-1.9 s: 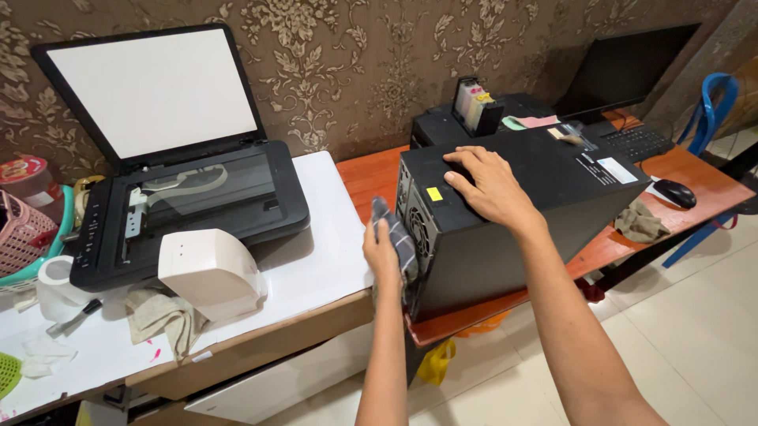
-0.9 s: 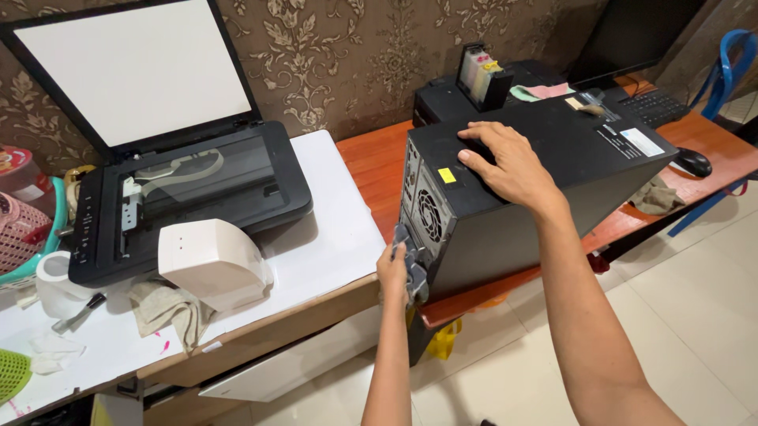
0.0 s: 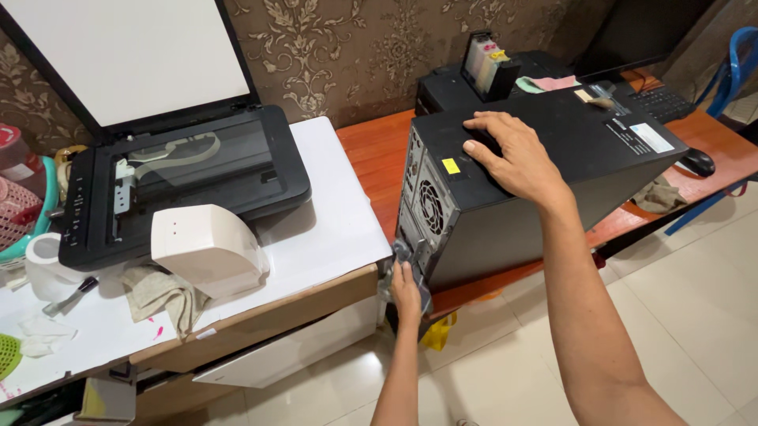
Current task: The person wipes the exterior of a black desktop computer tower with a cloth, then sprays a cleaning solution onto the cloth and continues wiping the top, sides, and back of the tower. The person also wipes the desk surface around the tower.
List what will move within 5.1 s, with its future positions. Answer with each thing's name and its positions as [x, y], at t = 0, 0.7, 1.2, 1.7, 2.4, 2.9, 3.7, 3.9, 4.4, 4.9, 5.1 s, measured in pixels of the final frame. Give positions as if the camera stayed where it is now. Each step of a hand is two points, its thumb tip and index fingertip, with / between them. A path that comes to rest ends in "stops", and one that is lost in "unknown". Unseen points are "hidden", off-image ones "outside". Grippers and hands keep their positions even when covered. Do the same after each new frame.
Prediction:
gray plaid cloth: [405, 272] [424, 266] [417, 268] [427, 256] [543, 196] [508, 171] [508, 159] [487, 193] [518, 217] [445, 300] [450, 284]
left hand: [406, 263]/[400, 256] [417, 262]/[415, 253] [415, 270]/[413, 257] [409, 248]/[414, 240] [504, 161]/[508, 142] [444, 166]/[435, 135] [445, 165]/[437, 136] [436, 158]/[432, 128] [525, 155]/[517, 141] [521, 173]/[514, 148] [515, 172]/[509, 148]
right hand: [469, 147]/[471, 126] [472, 148]/[474, 127] [473, 147]/[476, 126] [478, 147]/[479, 128] [545, 162]/[550, 120] [500, 155]/[503, 122] [497, 134]/[493, 110] [486, 173]/[481, 150] [499, 237]/[534, 211] [444, 305]/[463, 295] [455, 284]/[477, 275]

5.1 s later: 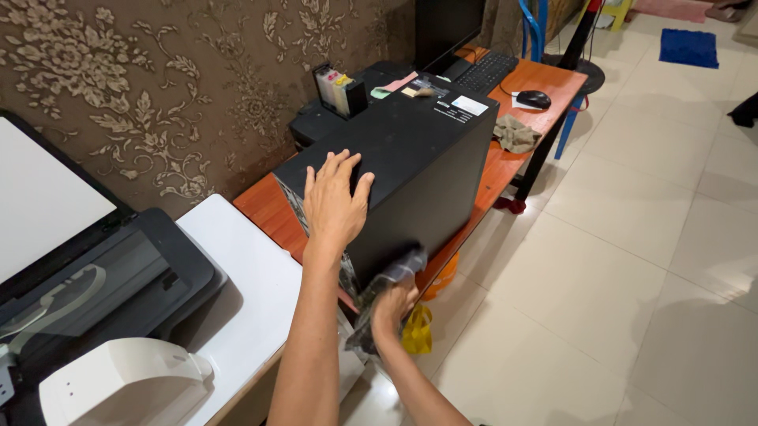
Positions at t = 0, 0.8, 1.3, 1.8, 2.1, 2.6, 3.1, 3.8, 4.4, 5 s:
gray plaid cloth: [388, 288] [400, 297] [436, 206] [434, 247] [417, 275] [442, 220] [442, 222] [482, 218] [486, 151] [488, 156]
left hand: [368, 175]/[356, 156] [371, 173]/[359, 155] [400, 155]/[380, 142] [436, 135]/[405, 120] [440, 131]/[410, 117] [441, 133]/[412, 119] [443, 132]/[413, 118] [494, 103]/[499, 86] [534, 129]/[523, 111] [506, 150]/[479, 137]
right hand: [392, 286]/[407, 267] [422, 276]/[423, 274] [425, 190]/[448, 168] [466, 212]/[461, 211] [440, 244]/[436, 237] [469, 186]/[471, 174] [465, 200]/[482, 178] [499, 187]/[507, 179] [497, 118]/[505, 102] [454, 131]/[454, 121]

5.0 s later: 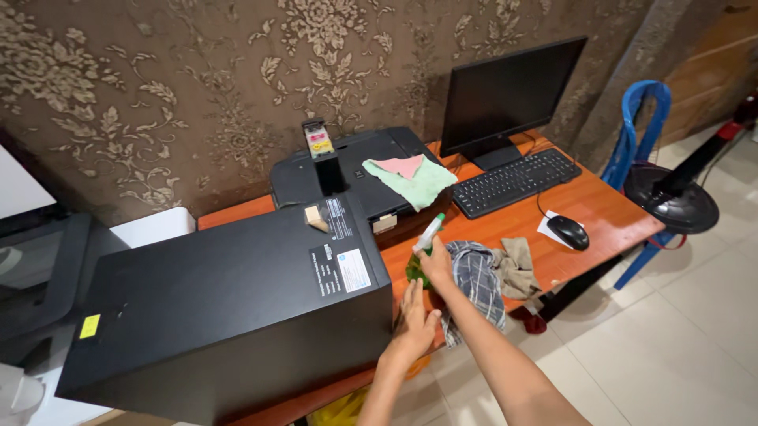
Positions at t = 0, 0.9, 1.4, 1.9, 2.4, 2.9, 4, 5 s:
green spray bottle: [420, 263] [432, 330] outside outside outside outside outside outside
left hand: [437, 312]/[417, 279] [454, 368]/[402, 303] outside outside outside outside outside outside
right hand: [415, 248]/[424, 237] [429, 315]/[426, 297] outside outside outside outside outside outside

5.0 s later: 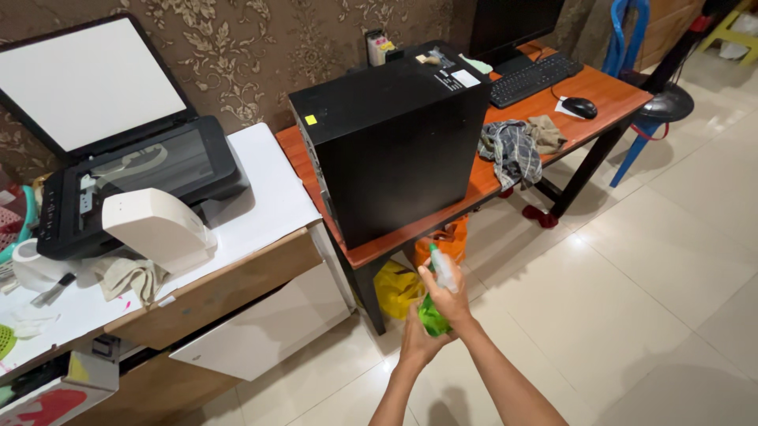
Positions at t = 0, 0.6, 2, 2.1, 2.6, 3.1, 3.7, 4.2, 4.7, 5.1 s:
green spray bottle: [436, 305] [470, 296] [517, 256] [516, 249] [515, 193] [499, 174] [481, 136] [475, 139] [478, 145] [478, 145]
beige cloth: [546, 134] [546, 134] [546, 134] [546, 134] [546, 134] [546, 134] [546, 134] [541, 130] [566, 86] [536, 117]
left hand: [459, 334]/[425, 298] [489, 330]/[455, 300] [541, 282]/[505, 262] [541, 273]/[504, 249] [528, 216]/[502, 192] [517, 190]/[493, 171] [498, 143]/[472, 134] [492, 143]/[466, 135] [501, 149]/[481, 149] [531, 116]/[521, 109]
right hand: [421, 268]/[426, 262] [457, 260]/[461, 253] [504, 222]/[509, 217] [505, 214]/[510, 210] [510, 164]/[520, 144] [533, 140]/[540, 111] [542, 138]/[548, 122] [555, 127]/[557, 127] [583, 86]/[589, 81] [572, 122]/[567, 116]

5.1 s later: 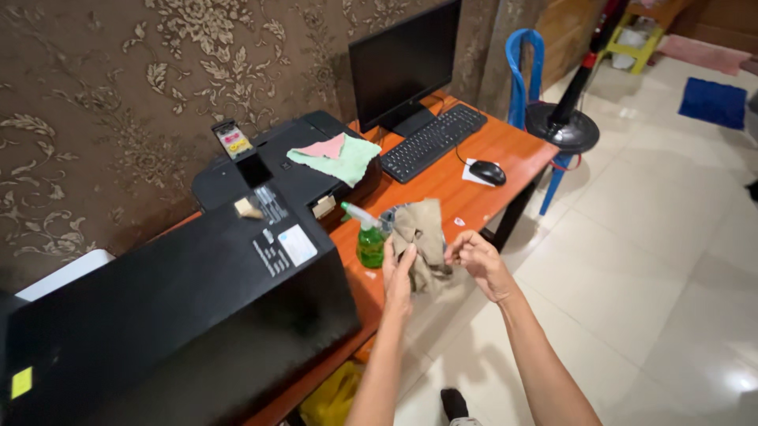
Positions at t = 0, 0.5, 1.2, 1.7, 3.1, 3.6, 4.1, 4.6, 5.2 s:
beige cloth: [422, 240] [426, 309] [473, 391] outside outside outside outside outside outside
left hand: [412, 247]/[402, 230] [380, 309]/[377, 292] [434, 365]/[456, 371] outside outside outside outside outside outside
right hand: [461, 254]/[456, 244] [494, 283]/[485, 282] [490, 412]/[473, 394] outside outside outside outside outside outside

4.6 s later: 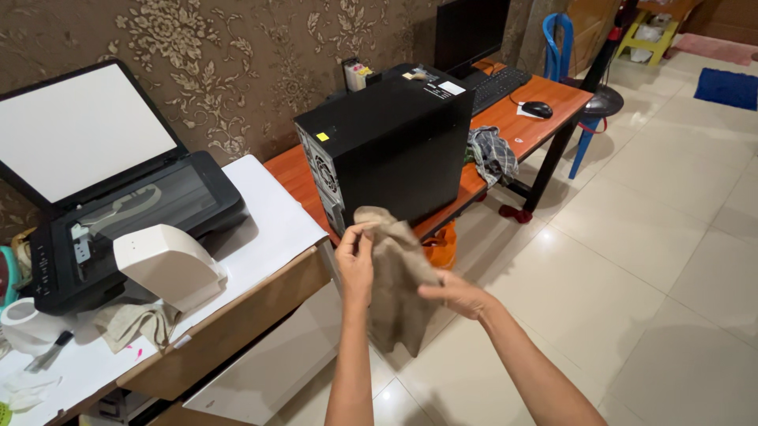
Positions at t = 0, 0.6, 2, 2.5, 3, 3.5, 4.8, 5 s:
beige cloth: [396, 278] [410, 273] [434, 193] [473, 141] [427, 135] [466, 96] [451, 183] [463, 122]
left hand: [369, 229]/[377, 224] [385, 266]/[385, 250] [435, 134]/[437, 135] [441, 81]/[448, 79] [445, 85]/[456, 70] [441, 93]/[454, 81] stops
right hand: [427, 282]/[415, 267] [428, 268]/[424, 261] [475, 189]/[452, 174] [475, 144]/[483, 127] [416, 151]/[430, 129] [454, 108]/[471, 95] [455, 179]/[459, 174] [456, 130]/[468, 119]

